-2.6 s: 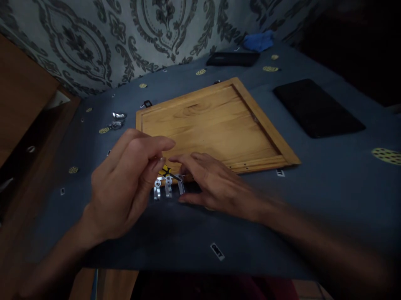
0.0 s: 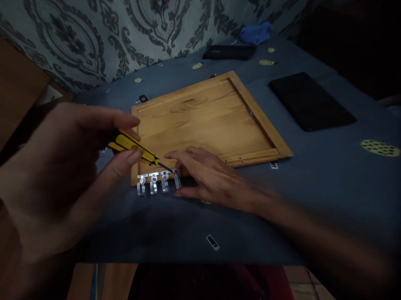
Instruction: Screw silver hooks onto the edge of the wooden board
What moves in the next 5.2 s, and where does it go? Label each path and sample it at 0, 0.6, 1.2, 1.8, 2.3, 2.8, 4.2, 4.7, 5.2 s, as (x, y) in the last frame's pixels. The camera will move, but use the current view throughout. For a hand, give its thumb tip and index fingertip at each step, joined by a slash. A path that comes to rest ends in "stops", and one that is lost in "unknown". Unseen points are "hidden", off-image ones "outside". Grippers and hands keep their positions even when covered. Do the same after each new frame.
yellow and black screwdriver: (142, 152) (153, 155) (158, 155) (158, 156) (157, 156) (149, 154) (155, 157) stops
left hand: (133, 148)/(137, 124) (152, 158)/(160, 134) (158, 156)/(171, 139) (160, 157)/(164, 133) (161, 158)/(168, 137) (143, 154)/(153, 133) (156, 156)/(166, 142) (163, 153)/(167, 138) (158, 154)/(163, 133)

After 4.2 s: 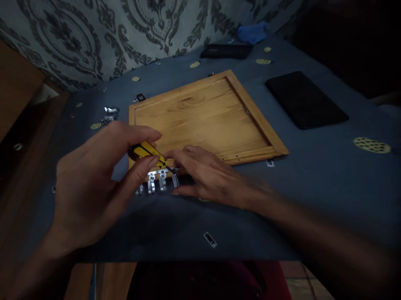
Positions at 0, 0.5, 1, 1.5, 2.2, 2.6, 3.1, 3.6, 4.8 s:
left hand: (154, 154)/(164, 140) (160, 151)/(165, 137) (155, 153)/(160, 132) (156, 153)/(166, 132) (148, 153)/(152, 127) (152, 161)/(161, 130) (158, 155)/(173, 138) (155, 156)/(162, 131) (148, 153)/(155, 127)

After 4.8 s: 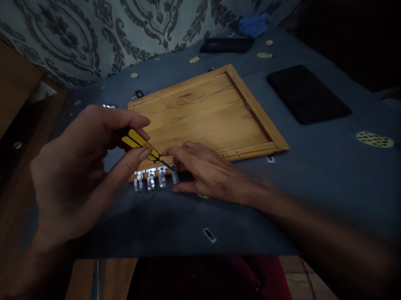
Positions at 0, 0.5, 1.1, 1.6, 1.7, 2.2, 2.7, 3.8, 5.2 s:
yellow and black screwdriver: (145, 148) (149, 148) (150, 150) (157, 151) (160, 152) (155, 152) (148, 148) (150, 151) (141, 148)
left hand: (146, 148)/(152, 121) (155, 150)/(159, 126) (160, 151)/(158, 131) (163, 155)/(169, 126) (166, 157)/(172, 131) (156, 154)/(159, 126) (145, 148)/(146, 115) (153, 153)/(156, 129) (134, 148)/(141, 112)

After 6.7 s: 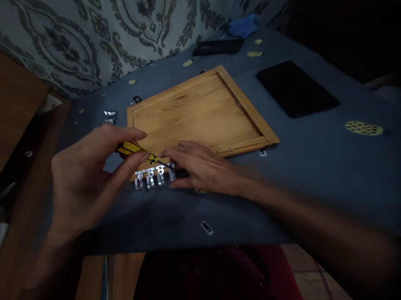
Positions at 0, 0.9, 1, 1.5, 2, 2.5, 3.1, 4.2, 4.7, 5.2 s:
yellow and black screwdriver: (142, 153) (146, 152) (147, 152) (149, 152) (144, 150) (134, 150) (141, 151) (141, 149) (143, 150) (147, 153)
left hand: (147, 151)/(148, 136) (144, 150)/(144, 130) (148, 153)/(149, 135) (154, 155)/(155, 137) (149, 152)/(151, 137) (137, 148)/(144, 138) (150, 149)/(147, 134) (142, 149)/(136, 134) (147, 153)/(139, 136) unknown

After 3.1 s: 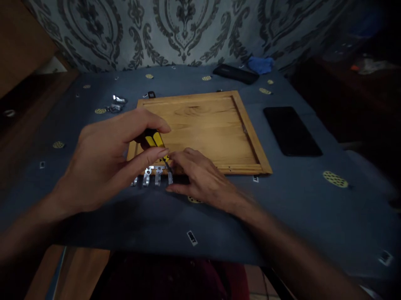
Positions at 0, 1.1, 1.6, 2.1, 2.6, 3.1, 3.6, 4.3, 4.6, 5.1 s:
yellow and black screwdriver: (159, 148) (158, 145) (158, 147) (162, 151) (166, 155) (169, 152) (159, 143) (165, 147) stops
left hand: (171, 148)/(169, 133) (157, 146)/(158, 129) (161, 150)/(157, 132) unknown

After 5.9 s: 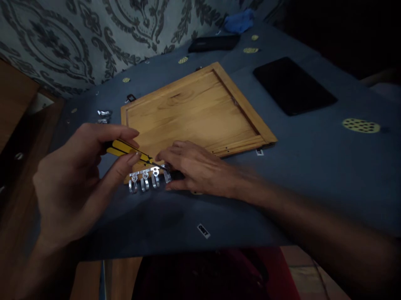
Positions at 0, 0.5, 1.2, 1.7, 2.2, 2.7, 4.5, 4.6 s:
left hand: (138, 156)/(136, 135) (143, 159)/(136, 140) (140, 158)/(143, 140) (140, 158)/(149, 146) (133, 164)/(145, 139) (126, 158)/(131, 129) unknown

